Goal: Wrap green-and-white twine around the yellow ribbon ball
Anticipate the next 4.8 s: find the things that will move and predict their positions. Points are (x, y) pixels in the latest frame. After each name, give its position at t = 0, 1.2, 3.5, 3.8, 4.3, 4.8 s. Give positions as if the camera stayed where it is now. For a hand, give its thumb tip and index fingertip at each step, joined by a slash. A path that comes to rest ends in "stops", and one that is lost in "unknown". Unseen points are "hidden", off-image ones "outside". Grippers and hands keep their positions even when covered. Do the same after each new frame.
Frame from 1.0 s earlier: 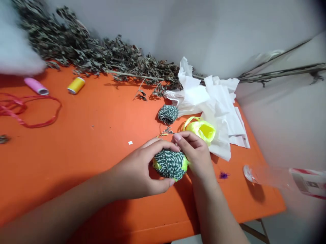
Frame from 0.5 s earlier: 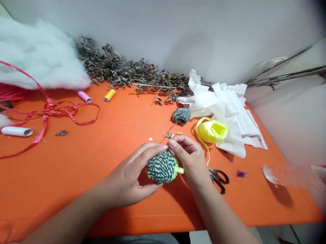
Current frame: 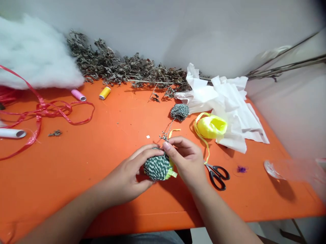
twine-wrapped yellow ribbon ball: (158, 166) (155, 166) (154, 162) (149, 158) (158, 169) (158, 167)
left hand: (154, 178)/(164, 155) (158, 167)/(157, 144) (161, 176)/(157, 148) (150, 164)/(151, 142) (160, 186)/(160, 151) (155, 183)/(160, 154)
right hand: (163, 144)/(164, 146) (166, 138)/(167, 142) (237, 69)/(236, 53) (183, 152)/(170, 136) (175, 157)/(166, 156) (180, 163)/(167, 155)

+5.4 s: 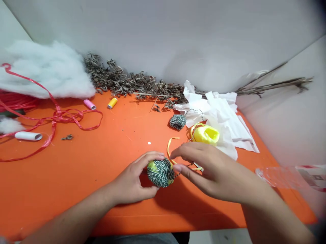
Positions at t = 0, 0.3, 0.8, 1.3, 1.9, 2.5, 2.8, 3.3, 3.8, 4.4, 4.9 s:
twine-wrapped yellow ribbon ball: (160, 172) (160, 171) (160, 168) (160, 167) (152, 155) (151, 158) (157, 166) (161, 174) stops
left hand: (155, 185)/(164, 158) (157, 186)/(162, 158) (160, 185)/(159, 155) (160, 182)/(160, 154) (154, 159)/(150, 142) (154, 165)/(152, 145) (157, 179)/(159, 153) (160, 184)/(166, 172) (161, 186)/(164, 176) (161, 188)/(168, 177) (161, 186)/(164, 176)
right hand: (179, 168)/(174, 165) (183, 164)/(180, 169) (170, 150)/(171, 154) (166, 148)/(166, 151) (165, 144)/(164, 148) (167, 158)/(165, 160) (168, 161)/(168, 163) (166, 162)/(167, 165) (165, 162)/(165, 164) (165, 163)/(166, 164) (163, 160)/(165, 160)

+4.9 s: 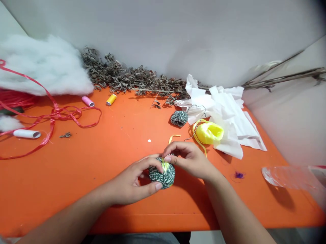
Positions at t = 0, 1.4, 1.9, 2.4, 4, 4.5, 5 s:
twine-wrapped yellow ribbon ball: (162, 173) (160, 169) (161, 172) (162, 174) (169, 184) (172, 190) (179, 204)
left hand: (161, 186)/(163, 175) (163, 176)/(159, 156) (163, 179)/(159, 166) (163, 183)/(160, 170) (156, 198)/(173, 197) (167, 203)/(177, 199) (166, 228)/(174, 237)
right hand: (163, 158)/(165, 158) (162, 151)/(162, 153) (160, 153)/(162, 155) (160, 156)/(161, 158) (167, 170)/(174, 164) (174, 177)/(179, 170) (181, 191)/(182, 178)

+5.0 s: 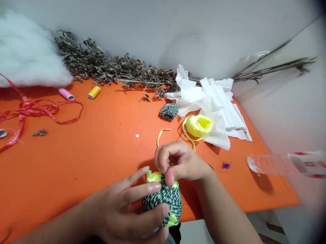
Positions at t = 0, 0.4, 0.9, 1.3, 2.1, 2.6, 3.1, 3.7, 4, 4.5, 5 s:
twine-wrapped yellow ribbon ball: (162, 200) (164, 203) (164, 205) (164, 203) (159, 204) (125, 137) (129, 138) (132, 141) (133, 144) (129, 150) (136, 152)
left hand: (150, 225)/(157, 234) (149, 227)/(151, 232) (156, 224)/(155, 233) (151, 225)/(158, 231) (145, 220)/(157, 208) (125, 142)/(124, 132) (124, 137)/(130, 133) (131, 141)/(129, 136) (135, 143)/(129, 137) (135, 146)/(130, 141) (139, 155)/(135, 142)
right hand: (163, 188)/(166, 173) (166, 189)/(166, 173) (161, 190)/(163, 176) (157, 185)/(161, 173) (149, 178)/(154, 172) (140, 153)/(140, 156) (147, 152)/(146, 155) (148, 154)/(146, 156) (148, 152)/(147, 156) (144, 143)/(137, 151) (138, 143)/(138, 148)

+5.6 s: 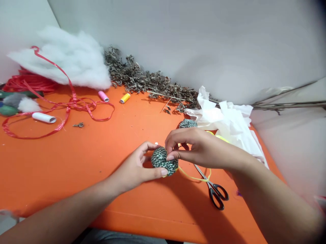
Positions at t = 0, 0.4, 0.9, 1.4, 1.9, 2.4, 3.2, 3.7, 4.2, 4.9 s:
twine-wrapped yellow ribbon ball: (165, 162) (165, 166) (170, 175) (159, 164) (157, 161) (158, 157) (159, 156) (155, 155) (155, 154) (159, 156)
left hand: (168, 171)/(159, 152) (170, 174)/(161, 154) (170, 190)/(167, 158) (168, 179)/(163, 148) (170, 178)/(160, 146) (167, 171)/(162, 147) (162, 160)/(163, 145) (155, 155)/(159, 148) (155, 155)/(157, 146) (156, 154)/(159, 141)
right hand: (167, 156)/(170, 157) (170, 164)/(172, 164) (175, 167)/(177, 169) (167, 166)/(170, 168) (165, 167)/(167, 170) (170, 166)/(170, 169) (167, 165)/(167, 167) (170, 165)/(168, 165) (172, 163)/(170, 163) (176, 162)/(173, 164)

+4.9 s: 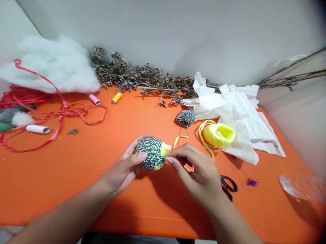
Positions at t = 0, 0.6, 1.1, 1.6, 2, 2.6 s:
left hand: (146, 152)/(151, 137) (142, 149)/(153, 140) (141, 148)/(154, 152) (150, 149)/(153, 140) (148, 145)/(153, 146) (153, 150)/(152, 145)
right hand: (169, 158)/(166, 160) (166, 158)/(167, 161) (161, 164)/(167, 153) (154, 161)/(157, 144) (159, 156)/(157, 146) (155, 161)/(156, 148)

